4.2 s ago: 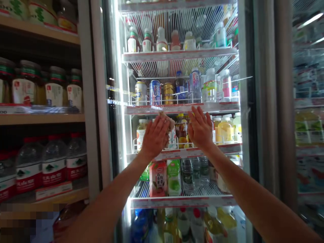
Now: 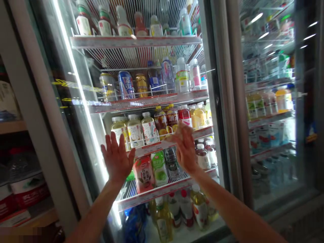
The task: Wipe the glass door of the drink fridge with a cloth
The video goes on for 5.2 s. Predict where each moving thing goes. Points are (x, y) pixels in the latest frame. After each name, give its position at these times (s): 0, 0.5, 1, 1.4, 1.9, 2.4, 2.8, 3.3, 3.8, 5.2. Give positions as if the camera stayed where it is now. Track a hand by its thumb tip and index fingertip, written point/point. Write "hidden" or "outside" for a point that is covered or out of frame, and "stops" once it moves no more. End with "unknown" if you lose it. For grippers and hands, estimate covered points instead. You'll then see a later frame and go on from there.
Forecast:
beige wiping cloth: (190, 127) (172, 134) (201, 121) (194, 123) (178, 114) (126, 142) (130, 141) (160, 159) (214, 131) (163, 154)
left hand: (135, 149)/(123, 135) (137, 153)/(125, 141) (138, 154)/(125, 141) (137, 154)/(125, 141) (138, 154)/(126, 141) (125, 166)/(115, 152) (124, 167)/(115, 153) (132, 167)/(123, 155) (134, 166)/(124, 155) (163, 162)/(166, 155)

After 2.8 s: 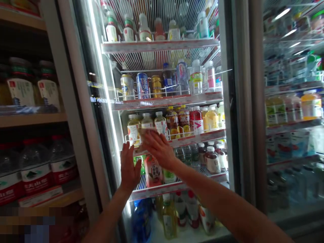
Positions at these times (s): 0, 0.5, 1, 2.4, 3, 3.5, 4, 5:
beige wiping cloth: (145, 137) (171, 156) (227, 134) (175, 152) (117, 149) (122, 144) (141, 132) (213, 152)
left hand: (139, 159)/(133, 146) (145, 161)/(139, 149) (147, 160)/(140, 149) (174, 159)/(178, 153) (122, 152)/(114, 141) (137, 147)/(133, 136) (159, 142)/(158, 130) (208, 153)/(218, 149)
right hand: (150, 151)/(143, 145) (181, 158)/(172, 154) (217, 147)/(215, 137) unknown

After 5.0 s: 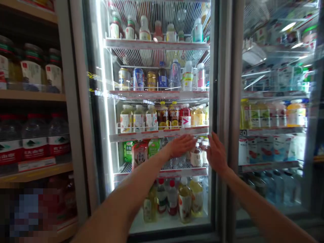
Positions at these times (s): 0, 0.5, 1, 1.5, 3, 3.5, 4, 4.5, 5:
beige wiping cloth: (191, 142) (163, 120) (136, 145) (136, 152) (162, 156) (158, 129) (163, 133) (203, 137) (191, 135)
left hand: (187, 143)/(196, 140) (165, 136)/(172, 128) (133, 148)/(141, 142) (131, 155)/(140, 150) (158, 155)/(169, 153) (160, 142)/(166, 134) (164, 141)/(164, 127) (145, 158)/(140, 143) (145, 160)/(141, 145)
right hand: (208, 145)/(207, 134) (191, 147)/(187, 135) (173, 149)/(168, 138) (173, 151)/(167, 139) (183, 153)/(177, 141) (185, 153)/(177, 142) (169, 149)/(163, 137) (195, 142)/(193, 132) (185, 145)/(181, 134)

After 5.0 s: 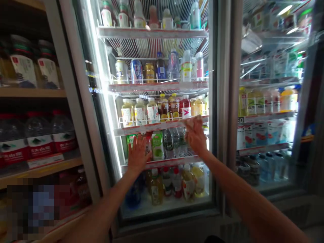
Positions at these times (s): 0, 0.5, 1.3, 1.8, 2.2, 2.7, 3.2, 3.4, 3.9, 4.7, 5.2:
beige wiping cloth: (192, 124) (204, 122) (188, 153) (171, 140) (158, 154) (141, 136) (133, 150) (130, 143) (126, 165) (120, 138) (123, 149)
left hand: (150, 150)/(145, 137) (148, 157)/(147, 144) (145, 162)/(146, 150) (140, 164)/(141, 152) (131, 164)/(128, 152) (127, 163)/(124, 150) (124, 164)/(127, 149) (123, 161)/(122, 147) (125, 156)/(127, 156) (120, 142)/(119, 136) (111, 155)/(109, 142)
right hand: (187, 134)/(182, 124) (199, 134)/(196, 123) (188, 159)/(182, 150) (172, 152)/(162, 143) (161, 162)/(150, 154) (144, 154)/(134, 144) (131, 161)/(121, 154) (128, 155)/(122, 149) (130, 161)/(122, 159) (119, 146)/(116, 137) (125, 158)/(118, 154)

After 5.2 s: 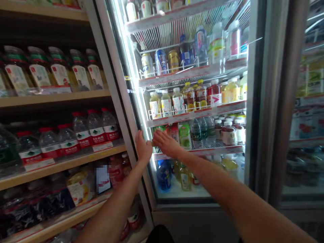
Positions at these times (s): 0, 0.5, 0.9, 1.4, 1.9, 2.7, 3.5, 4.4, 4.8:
beige wiping cloth: (157, 138) (178, 149) (193, 145) (211, 132) (240, 121) (210, 120) (211, 127) (199, 132) (198, 135)
left hand: (148, 142)/(146, 131) (160, 150)/(165, 137) (172, 150)/(177, 137) (178, 153)/(180, 140) (180, 153)/(181, 139) (176, 155)/(180, 142) (173, 155)/(173, 140) stops
right hand: (159, 145)/(153, 142) (179, 147)/(172, 146) (196, 143)/(186, 140) (213, 139)/(205, 132) (239, 132)/(237, 122) (208, 132)/(203, 124) (209, 134)/(207, 125) (203, 137)/(197, 129) (201, 141)/(195, 134)

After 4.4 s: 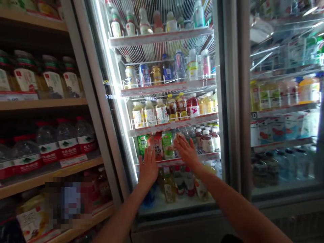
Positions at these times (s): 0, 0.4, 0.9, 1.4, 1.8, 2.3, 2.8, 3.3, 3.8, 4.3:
beige wiping cloth: (179, 141) (178, 144) (173, 142) (165, 135) (152, 142) (137, 144) (153, 142) (183, 154) (197, 149) (220, 133)
left hand: (154, 165)/(154, 150) (154, 165)/(154, 150) (154, 166)/(154, 150) (146, 165)/(146, 149) (138, 166)/(139, 150) (122, 174)/(121, 157) (127, 169)/(127, 153) (160, 163)/(164, 150) (171, 164)/(174, 152) (173, 167)/(177, 154)
right hand: (182, 146)/(177, 138) (181, 150)/(175, 143) (177, 146)/(170, 139) (170, 139)/(163, 133) (156, 145)/(147, 141) (139, 148)/(130, 144) (154, 153)/(148, 147) (186, 157)/(179, 150) (199, 153)/(191, 147) (216, 144)/(213, 136)

